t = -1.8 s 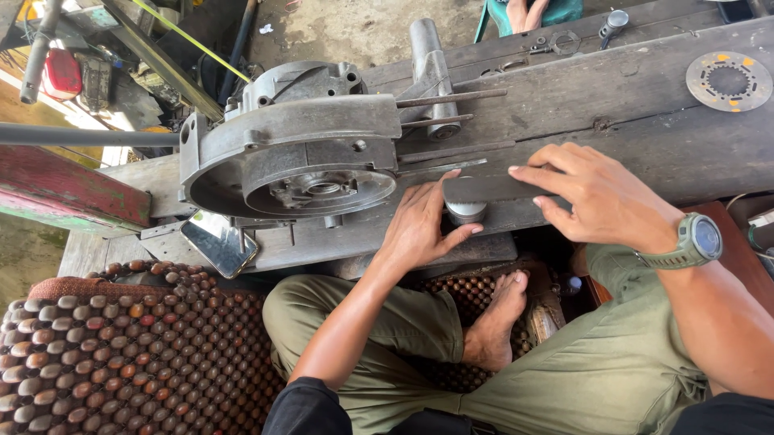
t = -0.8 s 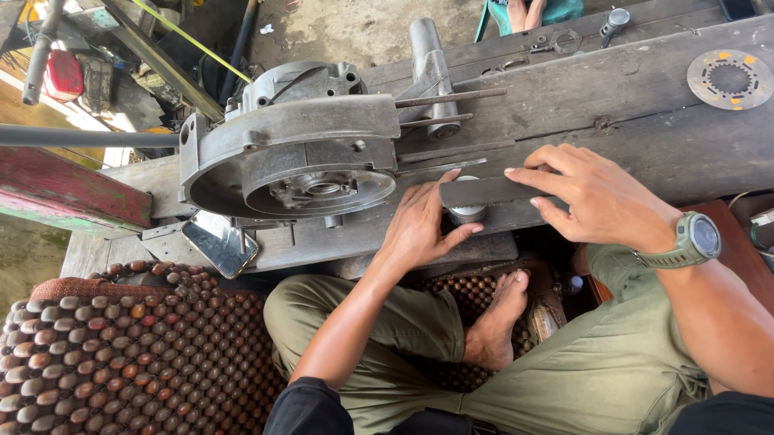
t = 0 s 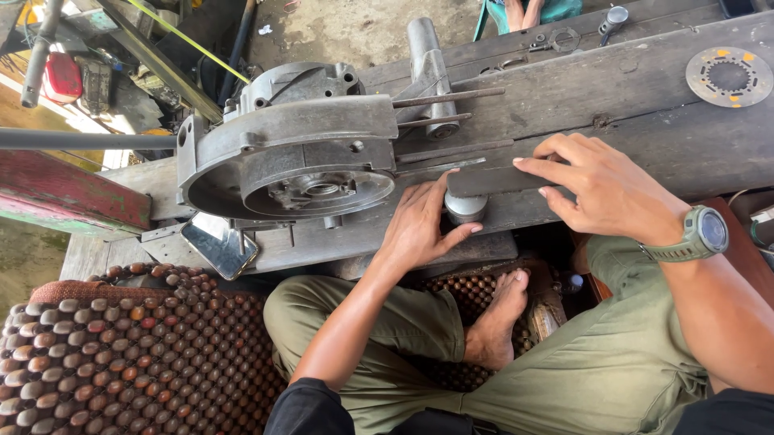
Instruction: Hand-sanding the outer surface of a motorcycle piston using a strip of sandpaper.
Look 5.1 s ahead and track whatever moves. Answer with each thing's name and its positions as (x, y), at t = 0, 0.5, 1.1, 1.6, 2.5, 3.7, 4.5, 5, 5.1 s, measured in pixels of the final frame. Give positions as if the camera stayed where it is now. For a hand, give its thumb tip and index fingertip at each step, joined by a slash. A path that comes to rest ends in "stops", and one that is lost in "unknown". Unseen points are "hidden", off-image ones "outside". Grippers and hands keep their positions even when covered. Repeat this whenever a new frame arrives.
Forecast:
flat dark abrasive strip: (498, 180) (489, 196) (490, 190) (496, 183) (492, 191) (495, 185) (491, 195) (496, 183) (489, 192)
right hand: (549, 190)/(519, 166) (540, 206)/(505, 180) (541, 199)/(509, 175) (548, 192)/(514, 168) (545, 200)/(511, 175) (545, 198)/(515, 171) (544, 202)/(512, 175) (549, 194)/(517, 169) (542, 203)/(510, 178)

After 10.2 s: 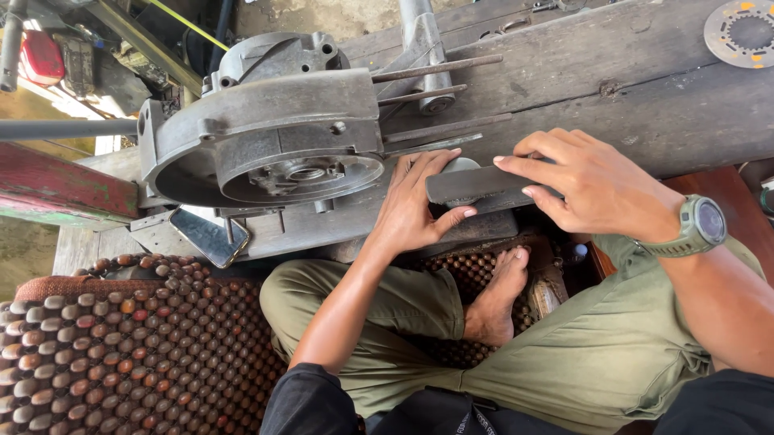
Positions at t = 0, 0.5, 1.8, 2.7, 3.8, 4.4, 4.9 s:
flat dark abrasive strip: (480, 182) (490, 160) (487, 167) (486, 187) (486, 186) (473, 194) (469, 192)
small silver piston: (461, 179) (462, 187) (460, 190) (461, 174) (462, 172) (443, 179) (451, 179)
left hand: (476, 215)/(458, 152) (474, 210)/(454, 154) (475, 213)/(459, 154) (475, 212)/(457, 153) (475, 212)/(457, 152) (460, 216)/(444, 161) (478, 219)/(447, 164)
right hand: (534, 190)/(499, 164) (545, 175)/(514, 146) (540, 183)/(508, 151) (540, 196)/(505, 170) (540, 193)/(507, 167) (524, 191)/(489, 172) (522, 191)/(489, 172)

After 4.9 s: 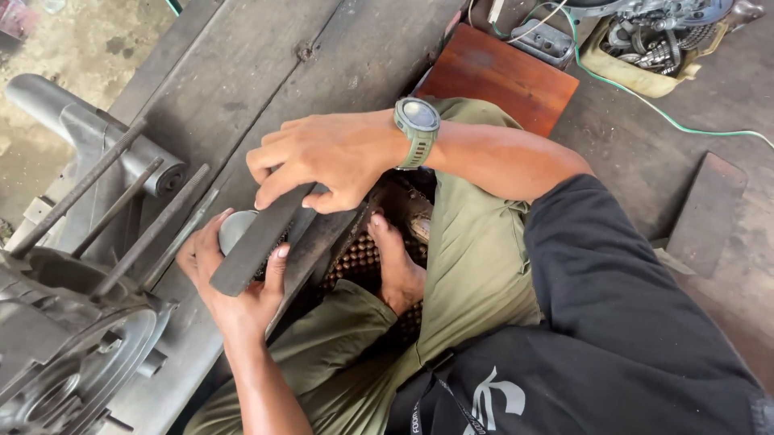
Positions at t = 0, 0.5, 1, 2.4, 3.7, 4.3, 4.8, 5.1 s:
flat dark abrasive strip: (260, 238) (279, 208) (279, 193) (272, 190) (275, 194) (272, 191) (277, 215) (278, 220)
small silver piston: (242, 232) (275, 227) (277, 226) (273, 221) (268, 227) (266, 225) (255, 214) (259, 210)
left hand: (296, 248)/(228, 220) (314, 232)/(253, 200) (305, 233)/(248, 200) (300, 224)/(229, 197) (297, 232)/(237, 197) (295, 230)/(236, 196) (298, 232)/(237, 196) (305, 235)/(232, 194)
right hand: (311, 200)/(264, 207) (327, 183)/(288, 178) (332, 172)/(284, 170) (327, 171)/(278, 167) (323, 182)/(292, 175) (324, 177)/(284, 164) (324, 190)/(291, 181) (324, 191)/(286, 186)

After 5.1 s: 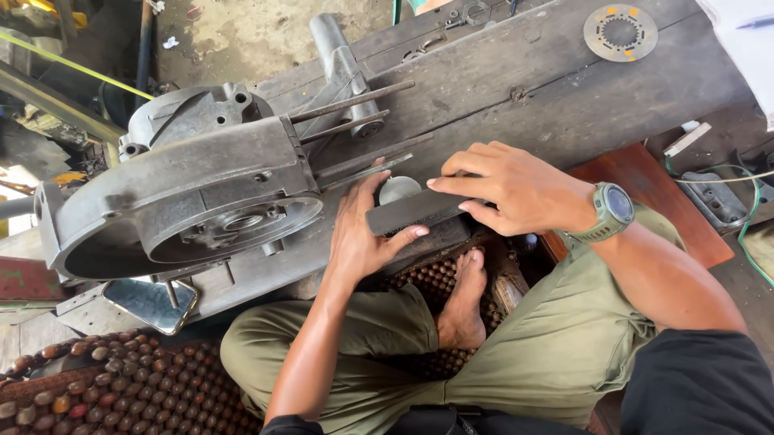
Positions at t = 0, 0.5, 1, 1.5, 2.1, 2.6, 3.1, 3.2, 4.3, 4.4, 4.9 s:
flat dark abrasive strip: (416, 209) (418, 196) (420, 194) (411, 203) (407, 199) (401, 200) (393, 202) (392, 203) (423, 195) stops
small silver piston: (400, 195) (401, 206) (398, 206) (395, 195) (395, 212) (387, 213) (384, 217) (386, 218) (401, 211) (405, 207) (406, 195)
left hand: (425, 231)/(386, 173) (425, 228)/(391, 176) (416, 227)/(390, 181) (415, 224)/(388, 175) (414, 230)/(390, 184) (406, 229)/(387, 190) (407, 230)/(386, 191) (408, 231)/(386, 187) (423, 228)/(400, 179) (426, 226)/(406, 177) (427, 229)/(409, 180)
right hand: (466, 203)/(438, 186) (465, 197)/(442, 180) (466, 192)/(440, 174) (463, 195)/(431, 178) (462, 191)/(429, 176) (453, 196)/(421, 178) (444, 200)/(418, 181) (444, 200)/(418, 183) (473, 193)/(441, 172) stops

